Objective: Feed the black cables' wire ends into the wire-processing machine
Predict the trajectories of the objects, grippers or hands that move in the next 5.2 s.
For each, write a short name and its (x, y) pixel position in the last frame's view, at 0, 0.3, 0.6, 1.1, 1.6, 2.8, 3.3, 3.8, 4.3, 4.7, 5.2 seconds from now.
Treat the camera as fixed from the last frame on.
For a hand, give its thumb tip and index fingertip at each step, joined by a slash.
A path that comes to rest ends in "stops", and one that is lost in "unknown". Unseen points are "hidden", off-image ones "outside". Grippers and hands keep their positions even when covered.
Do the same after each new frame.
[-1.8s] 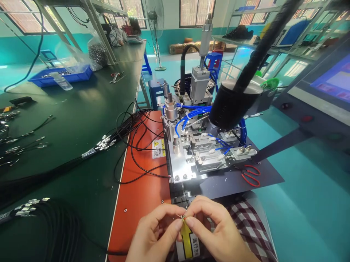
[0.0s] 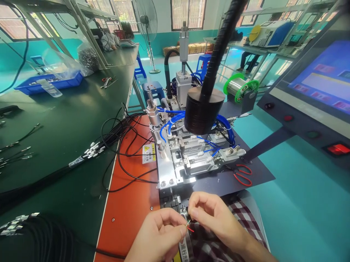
black cable with colored wire ends: (186, 225) (185, 221) (182, 221) (182, 217) (181, 219) (180, 223) (182, 221) (182, 220) (181, 218) stops
left hand: (188, 228)/(185, 231) (186, 225)/(182, 229) (187, 221)/(182, 224) (187, 218)/(178, 224) (190, 216)/(177, 224) (185, 217)/(178, 222) (186, 217)/(178, 224) (186, 217)/(179, 224) (183, 215)/(178, 222) (185, 214)/(179, 221) (183, 215)/(180, 219)
right hand: (188, 211)/(192, 219) (185, 214)/(186, 219) (182, 217)/(188, 222) (183, 219)/(186, 223) (184, 213)/(185, 220) (180, 227)/(182, 228) (181, 218)/(186, 222) (182, 216)/(185, 220) (180, 215)/(185, 221) (182, 211)/(185, 219) (184, 210)/(187, 222)

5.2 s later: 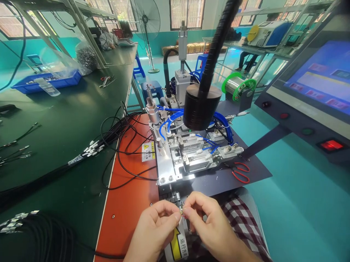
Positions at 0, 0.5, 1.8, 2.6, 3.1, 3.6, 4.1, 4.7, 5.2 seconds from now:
black cable with colored wire ends: (181, 212) (178, 197) stops
left hand: (183, 211)/(180, 215) (168, 206)/(178, 201) (166, 206)/(177, 198) (167, 206)/(177, 197) (163, 210)/(177, 197) stops
right hand: (183, 206)/(187, 217) (181, 189)/(186, 199) (181, 191)/(183, 199) (183, 192)/(185, 201) (185, 192)/(185, 200) (182, 192)/(185, 201) (182, 191)/(185, 199) (186, 192)/(185, 200) (185, 193)/(185, 201)

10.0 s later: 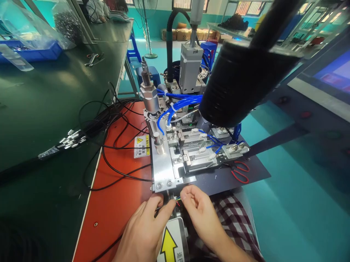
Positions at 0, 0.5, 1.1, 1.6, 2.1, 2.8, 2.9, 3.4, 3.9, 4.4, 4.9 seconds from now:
left hand: (154, 216)/(174, 200) (154, 217)/(174, 200) (155, 217)/(174, 200) (155, 217)/(174, 200) (160, 215)/(173, 201) stops
right hand: (182, 192)/(181, 202) (180, 196)/(181, 205) (181, 197)/(182, 206) (180, 198)/(181, 206) (180, 195)/(181, 203) (179, 192)/(178, 200) (175, 193)/(177, 200) (177, 196)/(178, 203) (180, 195)/(182, 204) (181, 202)/(179, 209) (183, 189)/(182, 203)

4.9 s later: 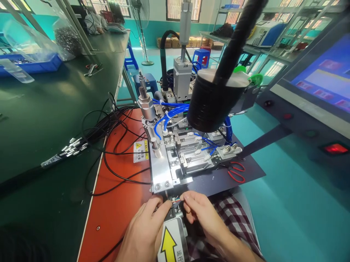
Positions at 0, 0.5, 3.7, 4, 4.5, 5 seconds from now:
black cable with colored wire ends: (174, 202) (172, 201) (163, 208) (165, 205) stops
left hand: (160, 214)/(172, 203) (152, 221)/(168, 203) unknown
right hand: (181, 190)/(181, 203) (176, 191)/(178, 203) (176, 196)/(179, 205) (176, 194)/(179, 204) (177, 194)/(178, 205) (187, 205)/(176, 203)

